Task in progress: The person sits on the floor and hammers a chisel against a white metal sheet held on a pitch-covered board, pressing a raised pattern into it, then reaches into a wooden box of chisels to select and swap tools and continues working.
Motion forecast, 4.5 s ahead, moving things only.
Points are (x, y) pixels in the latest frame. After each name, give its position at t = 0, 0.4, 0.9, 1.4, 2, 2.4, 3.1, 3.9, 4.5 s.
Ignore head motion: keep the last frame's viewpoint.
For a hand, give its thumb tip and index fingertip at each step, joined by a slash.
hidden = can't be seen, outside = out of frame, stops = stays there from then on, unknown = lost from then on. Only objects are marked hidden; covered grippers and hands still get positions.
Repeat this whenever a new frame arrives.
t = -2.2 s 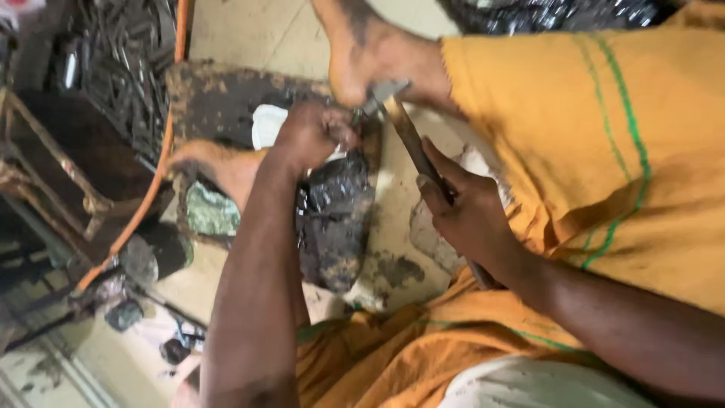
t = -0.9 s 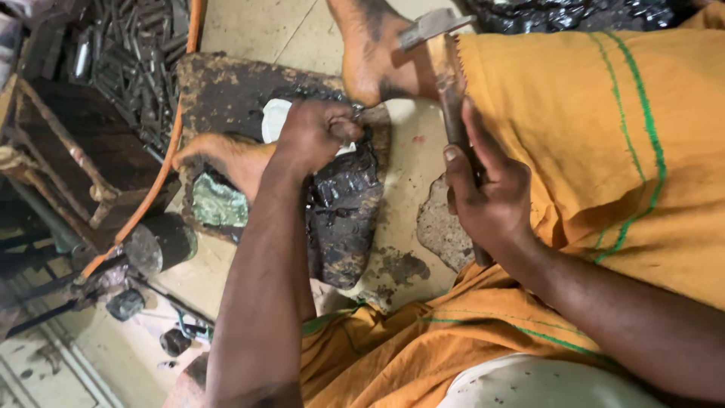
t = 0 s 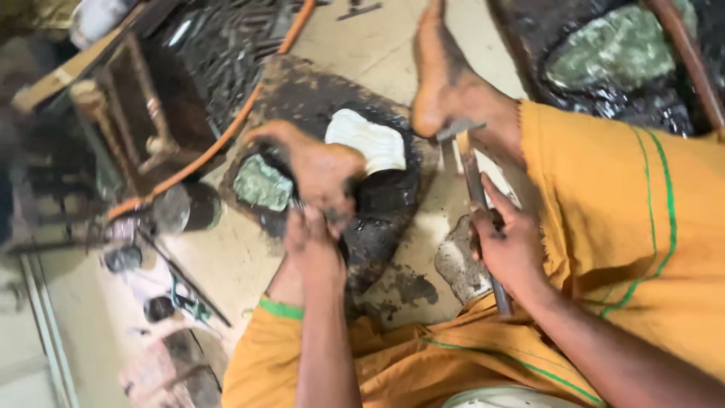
wooden-handled hammer: (476, 193) (517, 166) (602, 158) (465, 69) (412, 71) (403, 64) (603, 177) outside (689, 66)
small steel chisel: (299, 209) (363, 303) (413, 377) (382, 315) hidden hidden hidden hidden (358, 167)
pitch-covered board with white and green metal sheets: (331, 168) (331, 168) (331, 168) (331, 168) (319, 155) (323, 147) (343, 158) (342, 155) (340, 161)
left hand: (311, 201)/(317, 201) (370, 301)/(383, 304) (423, 389)/(425, 389) (390, 320)/(373, 308) (356, 213)/(335, 211) (350, 223)/(344, 218) (344, 226)/(340, 215) (345, 222)/(343, 216) (370, 168)/(367, 164)
right hand: (472, 210)/(479, 175) (510, 192)/(521, 150) (583, 190)/(611, 131) (461, 97)/(465, 84) (405, 89)/(415, 76) (388, 80)/(404, 74) (586, 191)/(586, 186) outside (706, 146)/outside

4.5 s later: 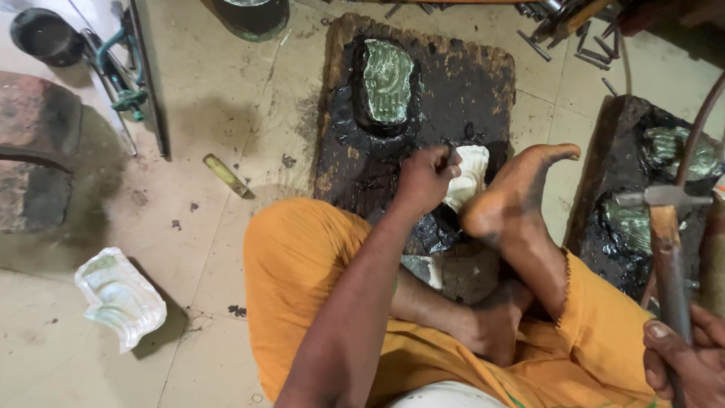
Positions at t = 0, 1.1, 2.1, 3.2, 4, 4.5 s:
wooden-handled hammer: (671, 278) (563, 119) (524, 193) hidden (606, 222) (583, 255)
small steel chisel: (446, 156) (446, 178) (457, 179) (475, 183) (489, 191) (431, 170)
left hand: (457, 167)/(455, 162) (451, 189)/(450, 186) (463, 189)/(456, 180) (474, 194)/(469, 183) (486, 200)/(484, 194) (446, 175)/(446, 168)
right hand: (647, 321)/(654, 324) (582, 184)/(576, 154) (573, 217)/(564, 192) (607, 253)/(603, 229) (597, 286)/(597, 256) (603, 313)/(613, 282)

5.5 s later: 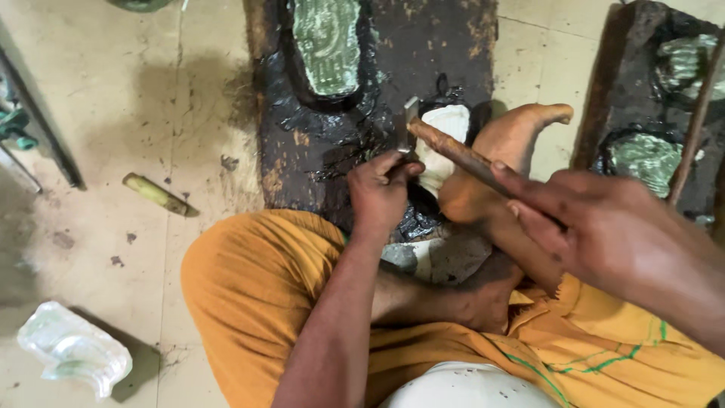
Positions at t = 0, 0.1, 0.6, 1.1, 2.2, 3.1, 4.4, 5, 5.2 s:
wooden-handled hammer: (481, 168) (490, 134) (552, 132) (505, 169) (611, 300) (469, 272) (581, 256) (588, 258) (614, 240)
small steel chisel: (403, 153) (398, 155) (405, 151) (421, 159) (340, 143) (419, 246) (489, 366) (466, 315) (379, 156)
left hand: (413, 163)/(414, 159) (409, 164)/(412, 160) (416, 157)/(416, 151) (427, 167)/(429, 163) (339, 135)/(341, 136) (416, 250)/(415, 239) (481, 375)/(497, 359) (456, 321)/(464, 309) (391, 185)/(391, 173)
right hand: (509, 229)/(497, 180) (535, 185)/(526, 139) (598, 203)/(593, 152) (538, 227)/(533, 188) (603, 352)/(618, 331) (473, 291)/(469, 269) (553, 281)/(579, 257) (563, 289)/(584, 262) (578, 282)/(615, 253)

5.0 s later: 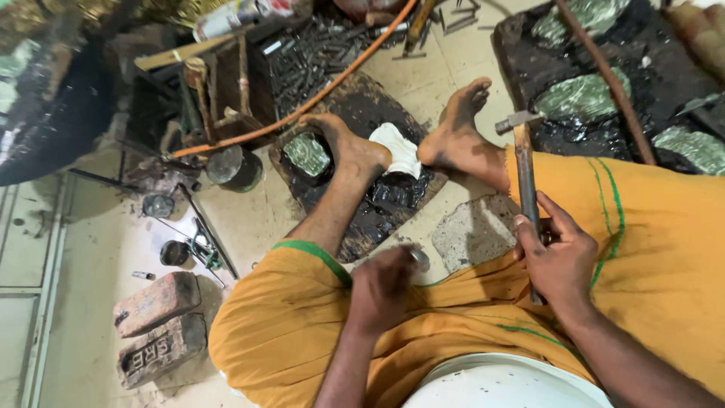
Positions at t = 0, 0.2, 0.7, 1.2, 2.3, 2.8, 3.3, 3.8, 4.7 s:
wooden-handled hammer: (527, 187) (512, 162) (474, 177) (418, 163) (445, 174) (487, 156) (493, 107) (482, 150) (485, 157)
small steel chisel: (416, 256) (348, 193) (385, 167) (395, 166) (398, 161) (408, 150) (411, 153) (418, 153) (427, 157)
left hand: (412, 263)/(409, 251) (363, 206)/(362, 200) (394, 172)/(394, 173) (397, 171)/(403, 168) (409, 166)/(409, 164) (415, 152)/(410, 150) (414, 156)/(408, 154) (424, 158)/(413, 158) (426, 163)/(427, 158)
right hand: (520, 220)/(534, 193) (507, 205)/(527, 171) (476, 204)/(480, 170) (446, 198)/(429, 164) (463, 208)/(455, 174) (495, 176)/(495, 152) (490, 119)/(491, 100) (489, 171)/(489, 160) (485, 186)/(492, 157)

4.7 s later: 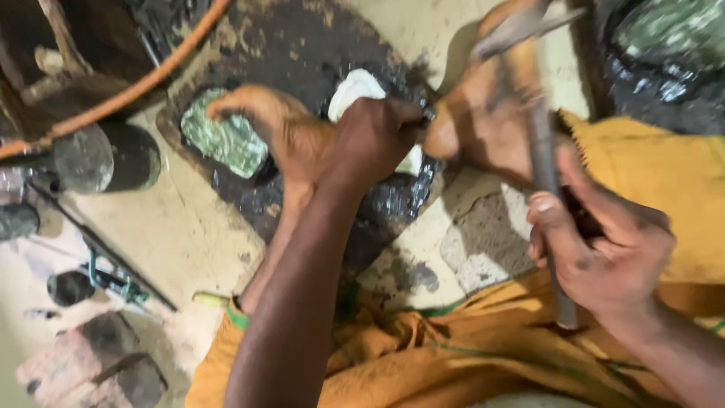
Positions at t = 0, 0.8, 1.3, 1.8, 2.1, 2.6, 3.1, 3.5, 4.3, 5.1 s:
wooden-handled hammer: (543, 147) (522, 214) (490, 203) (500, 188) (485, 176) (526, 179) (529, 181) (523, 201) (504, 208) (469, 235)
small steel chisel: (423, 117) (405, 115) (412, 125) (383, 118) (390, 124) (406, 132) (412, 136) (413, 141) (426, 142) (428, 153)
left hand: (422, 128)/(421, 118) (412, 128)/(409, 122) (408, 139)/(413, 130) (381, 134)/(388, 138) (391, 136)/(394, 137) (402, 135)/(397, 135) (403, 146)/(403, 148) (409, 151)/(399, 144) (416, 158)/(418, 144) (424, 159)/(427, 149)
right hand: (540, 199)/(558, 150) (494, 236)/(505, 205) (479, 217)/(503, 168) (490, 211)/(515, 158) (476, 201)/(499, 144) (510, 192)/(541, 144) (517, 201)/(550, 160) (495, 224)/(520, 173) (486, 221)/(486, 213) (458, 245)/(484, 199)

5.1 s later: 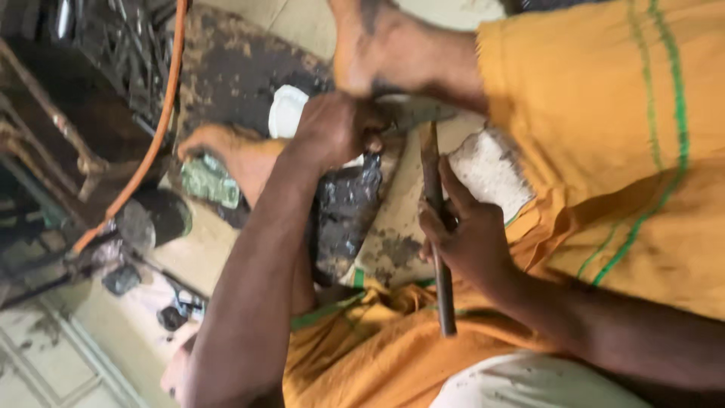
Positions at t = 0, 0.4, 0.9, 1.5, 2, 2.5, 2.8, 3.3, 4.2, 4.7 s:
wooden-handled hammer: (433, 198) (437, 178) (434, 181) (412, 170) (374, 87) (325, 41) (334, 35) (407, 59) (437, 135) (425, 178)
small steel chisel: (383, 128) (277, 93) (309, 102) (306, 110) (313, 99) (315, 98) (316, 103) (334, 97) (355, 99) (353, 107)
left hand: (379, 136)/(381, 124) (301, 101)/(298, 94) (323, 116)/(311, 114) (324, 119)/(321, 110) (332, 110)/(326, 120) (333, 110)/(320, 111) (334, 109)/(321, 113) (346, 106)/(334, 97) (356, 115)/(351, 105) (359, 123)/(352, 114)
right hand: (423, 212)/(440, 157) (423, 197)/(442, 137) (426, 206)/(432, 142) (408, 186)/(393, 127) (358, 115)/(345, 69) (284, 74)/(255, 19) (296, 72)/(285, 17) (400, 100)/(385, 56) (429, 150)/(433, 99) (425, 195)/(422, 136)

